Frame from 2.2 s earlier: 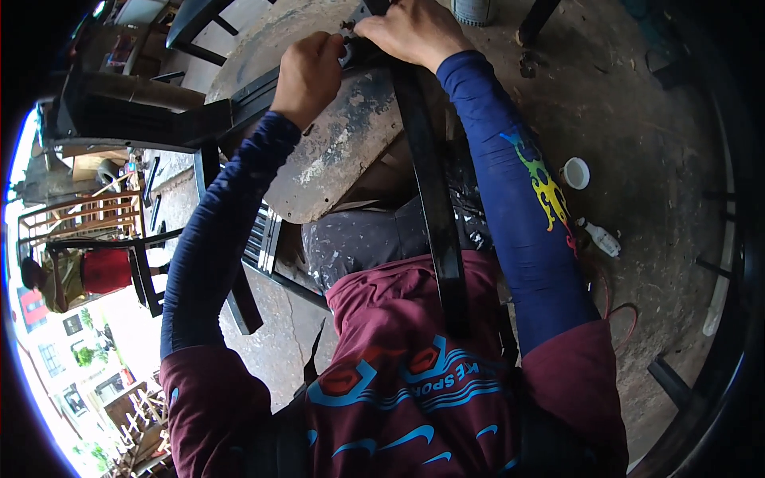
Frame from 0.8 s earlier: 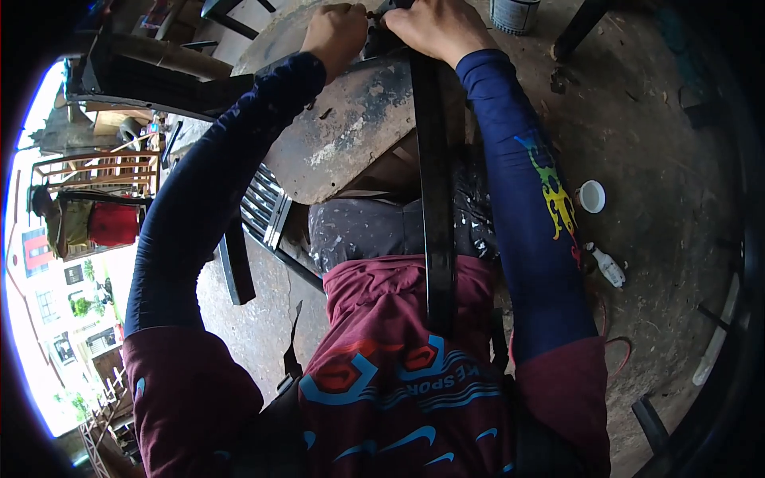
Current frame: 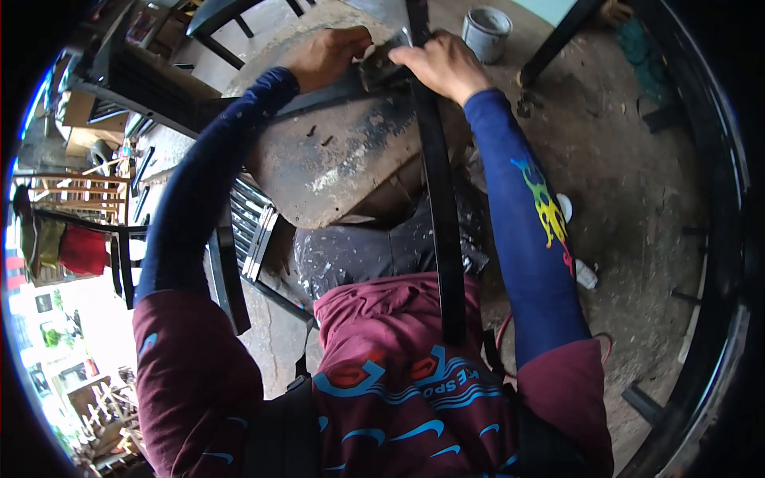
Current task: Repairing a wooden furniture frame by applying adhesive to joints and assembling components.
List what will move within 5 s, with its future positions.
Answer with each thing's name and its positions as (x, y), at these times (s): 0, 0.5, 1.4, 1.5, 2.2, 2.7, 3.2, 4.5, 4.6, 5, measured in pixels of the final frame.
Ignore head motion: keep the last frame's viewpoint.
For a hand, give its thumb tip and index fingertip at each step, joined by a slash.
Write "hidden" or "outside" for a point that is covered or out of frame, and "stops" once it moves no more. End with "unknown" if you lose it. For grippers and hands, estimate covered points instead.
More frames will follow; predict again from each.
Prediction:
black wooden chair frame: (305, 98) (322, 94) (331, 93) (324, 95) (315, 91) (324, 96) (326, 94) (318, 94) (322, 87) (325, 93)
small metal hex key: hidden hidden hidden hidden hidden hidden (374, 45) hidden hidden (353, 19)
left hand: (357, 41)/(361, 38) (343, 32)/(359, 31) (409, 48)/(395, 66) (405, 51)/(390, 60) (396, 50)/(378, 63) (367, 38)/(373, 42) (359, 46)/(382, 36) (329, 80)/(333, 73) (334, 58)/(332, 52) (366, 36)/(360, 40)
right hand: (395, 55)/(413, 53) (406, 48)/(427, 53) (416, 50)/(429, 47) (417, 52)/(421, 46) (404, 53)/(421, 53) (406, 49)/(425, 51) (412, 50)/(435, 55) (401, 47)/(425, 52) stops

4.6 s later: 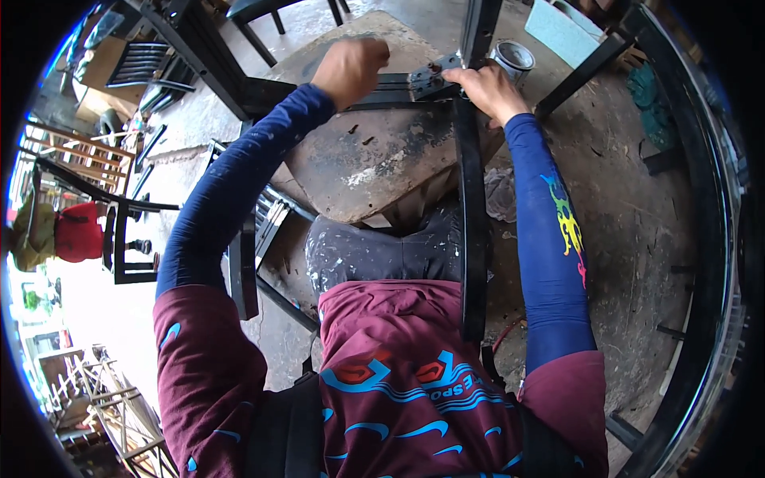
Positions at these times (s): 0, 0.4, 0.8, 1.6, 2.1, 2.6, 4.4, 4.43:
black wooden chair frame: (365, 91) (367, 97) (372, 98) (392, 105) (379, 100) (403, 95) (343, 94) (342, 92)
small metal hex key: hidden (402, 35) (429, 37) hidden hidden hidden hidden hidden
left hand: (381, 66)/(380, 60) (413, 52)/(406, 54) (423, 51)/(420, 47) (440, 70)/(432, 60) (428, 78)/(431, 71) (440, 72)/(430, 66) (423, 68)/(414, 68) (425, 68)/(414, 68)
right hand: (447, 69)/(462, 75) (445, 67)/(460, 77) (444, 74)/(459, 77) (461, 71)/(461, 69) (458, 72)/(460, 69) (464, 66)/(465, 66) (443, 79)/(462, 82) (443, 78)/(462, 82)

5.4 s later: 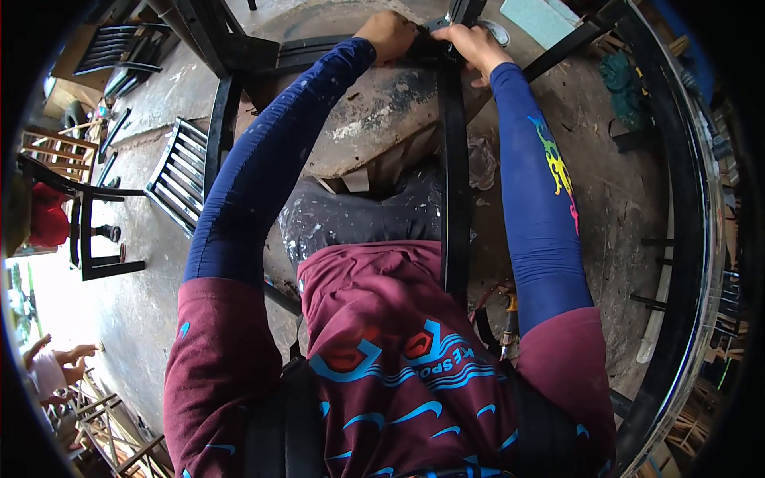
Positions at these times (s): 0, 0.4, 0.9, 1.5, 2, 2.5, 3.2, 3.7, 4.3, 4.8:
black wooden chair frame: (335, 53) (309, 56) (327, 60) (336, 63) (328, 58) (320, 56) (334, 55) (343, 55) (349, 50) (349, 54)
left hand: (412, 29)/(407, 42) (387, 32)/(389, 23) (371, 43)/(364, 38) (377, 13)/(381, 23) (318, 24)/(311, 15) (213, 49)/(209, 49) (435, 61)/(440, 12) (433, 67)/(433, 24) (445, 67)/(438, 21) (464, 65)/(450, 22)
right hand: (437, 33)/(457, 34) (422, 22)/(430, 33) (428, 24)/(434, 30) (418, 36)/(428, 38) (419, 35)/(431, 44) (421, 34)/(430, 41) (443, 35)/(461, 38) (452, 6)/(468, 30) (468, 12)/(471, 38) (463, 13)/(463, 27)

